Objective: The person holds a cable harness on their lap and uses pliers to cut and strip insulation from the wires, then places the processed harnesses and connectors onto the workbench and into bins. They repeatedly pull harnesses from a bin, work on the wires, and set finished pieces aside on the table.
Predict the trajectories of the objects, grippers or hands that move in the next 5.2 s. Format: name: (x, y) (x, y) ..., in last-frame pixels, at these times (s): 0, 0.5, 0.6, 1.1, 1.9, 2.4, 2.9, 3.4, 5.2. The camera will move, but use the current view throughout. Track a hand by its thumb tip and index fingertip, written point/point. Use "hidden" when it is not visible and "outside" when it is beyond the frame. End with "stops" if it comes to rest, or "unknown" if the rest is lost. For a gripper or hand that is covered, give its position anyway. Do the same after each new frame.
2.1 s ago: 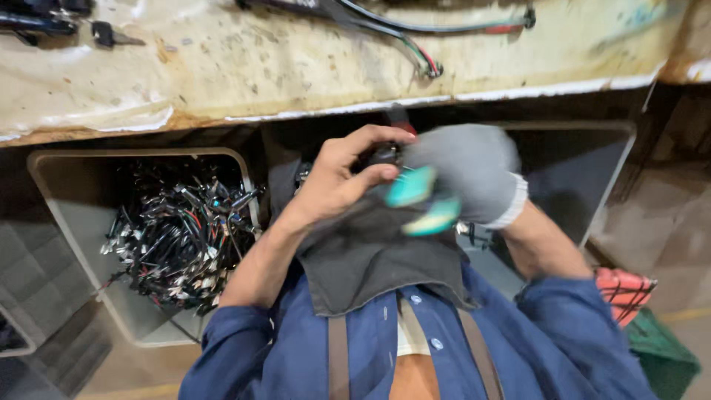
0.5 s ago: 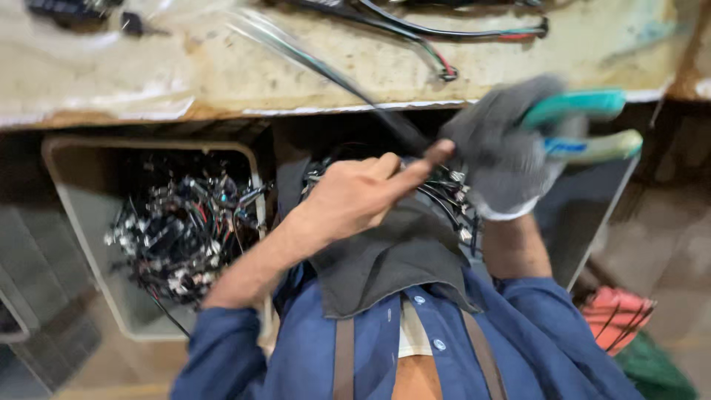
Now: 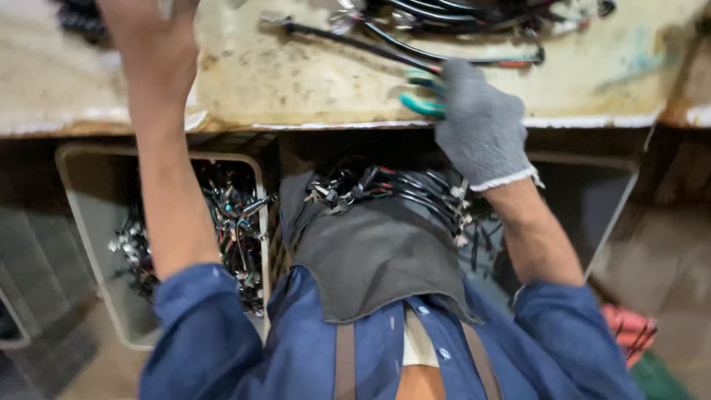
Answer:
teal-handled pliers: (428, 94) (525, 116) (496, 171) (588, 205) (518, 105) (492, 94) (513, 94) (418, 219) hidden
black cable harness: (361, 47) (448, 68) (395, 75) (337, 106) hidden hidden hidden hidden hidden
black cable harness: (439, 58) (439, 58) (439, 58) (439, 58) (420, 83) (433, 36) (442, 47) (390, 85) hidden
black ignition lock barrel: hidden (261, 81) (361, 150) (382, 188) hidden hidden hidden hidden hidden
black ignition lock barrel: hidden (322, 76) (322, 76) (322, 76) (323, 68) (401, 163) (400, 170) (409, 167) hidden
left hand: outside (238, 100)/(284, 56) (338, 156)/(367, 131) (387, 192)/(393, 168) (315, 87)/(297, 57) (396, 170)/(409, 142) (399, 175)/(409, 160) (413, 172)/(422, 163) (266, 1)/outside
right hand: (452, 108)/(448, 71) (467, 129)/(483, 113) (440, 152)/(447, 149) (426, 192)/(434, 172) (509, 118)/(519, 90) (496, 97)/(513, 82) (518, 106)/(535, 100) (423, 180)/(428, 180) outside

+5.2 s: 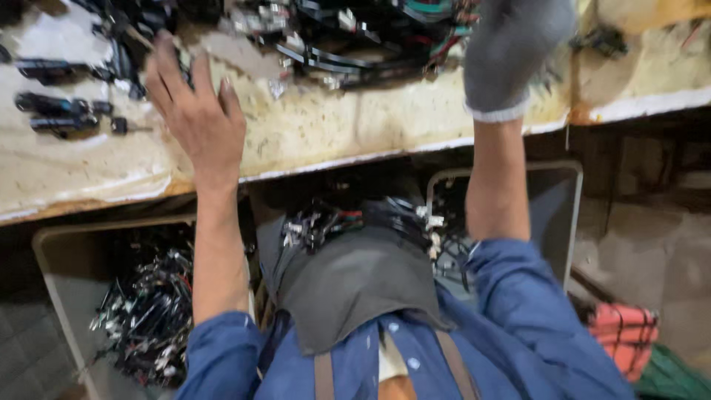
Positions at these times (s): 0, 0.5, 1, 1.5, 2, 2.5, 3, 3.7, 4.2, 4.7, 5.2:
teal-handled pliers: hidden hidden (503, 51) (500, 54) (461, 91) (356, 104) (351, 106) (343, 112) (335, 111) (341, 96) (348, 85)
black ignition lock barrel: hidden (205, 77) (198, 82) (170, 114) (306, 115) hidden hidden hidden hidden hidden hidden
left hand: (220, 83)/(200, 54) (222, 85)/(195, 60) (204, 108)/(186, 65) (187, 117)/(152, 107) (330, 104)/(312, 81) (365, 40)/outside (351, 24)/outside outside outside outside unknown
right hand: (544, 4)/outside outside/(520, 17) (546, 29)/(574, 29) (526, 75)/(560, 56) (435, 92)/(452, 71) (376, 76)/(375, 64) (349, 100)/(358, 71) (346, 113)/(351, 81) (347, 114)/(347, 78) (353, 99)/(353, 65) (350, 86)/(353, 52)

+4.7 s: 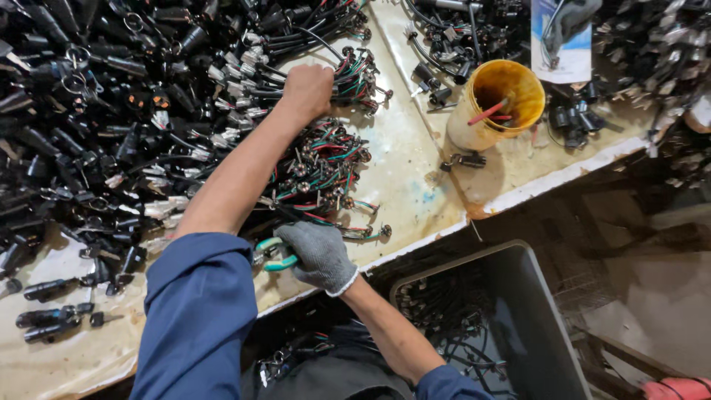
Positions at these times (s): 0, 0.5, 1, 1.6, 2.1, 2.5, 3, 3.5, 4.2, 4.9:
teal-handled pliers: (274, 254) (277, 246) (289, 296) (333, 291) (341, 258) (328, 298) (319, 289) (339, 254) (383, 325) (248, 248)
black ignition lock barrel: hidden hidden hidden hidden (308, 373) (283, 350) (294, 353) (306, 356) (298, 356) outside
bundle of black cable harnesses: (306, 87) hidden hidden (249, 231) (234, 256) stops
black cable harness: hidden hidden hidden hidden hidden hidden hidden hidden (253, 299) (309, 351)
right hand: (287, 253)/(277, 232) (280, 245)/(273, 225) (294, 288)/(284, 275) (322, 274)/(306, 258) (347, 252)/(331, 242) (326, 287)/(323, 266) (326, 283)/(320, 271) (323, 274)/(315, 265) (324, 337)/(324, 332) (244, 255)/(239, 238)

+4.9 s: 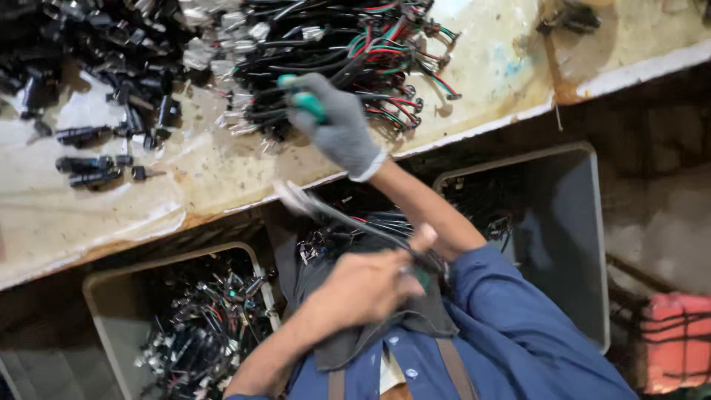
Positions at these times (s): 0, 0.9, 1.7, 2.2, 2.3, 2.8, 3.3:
teal-handled pliers: (302, 97) (387, 163) (391, 186) (376, 204) (478, 190) (420, 144) (405, 111)
black cable harness: hidden (330, 128) (292, 183) (282, 193) (282, 196) (296, 197) (352, 229)
black ignition lock barrel: hidden (140, 146) (349, 217) (337, 219) (336, 220) (361, 238) hidden
left hand: (388, 263)/(384, 240) (170, 143)/(160, 123) (354, 217)/(358, 202) (346, 220)/(345, 204) (345, 224)/(347, 210) (377, 243)/(358, 202) (333, 264)/(327, 242)
right hand: (297, 106)/(292, 82) (387, 157)/(394, 143) (365, 214)/(362, 202) (375, 206)/(378, 196) (387, 200)/(389, 191) (385, 169)/(385, 158) (407, 80)/(398, 65)

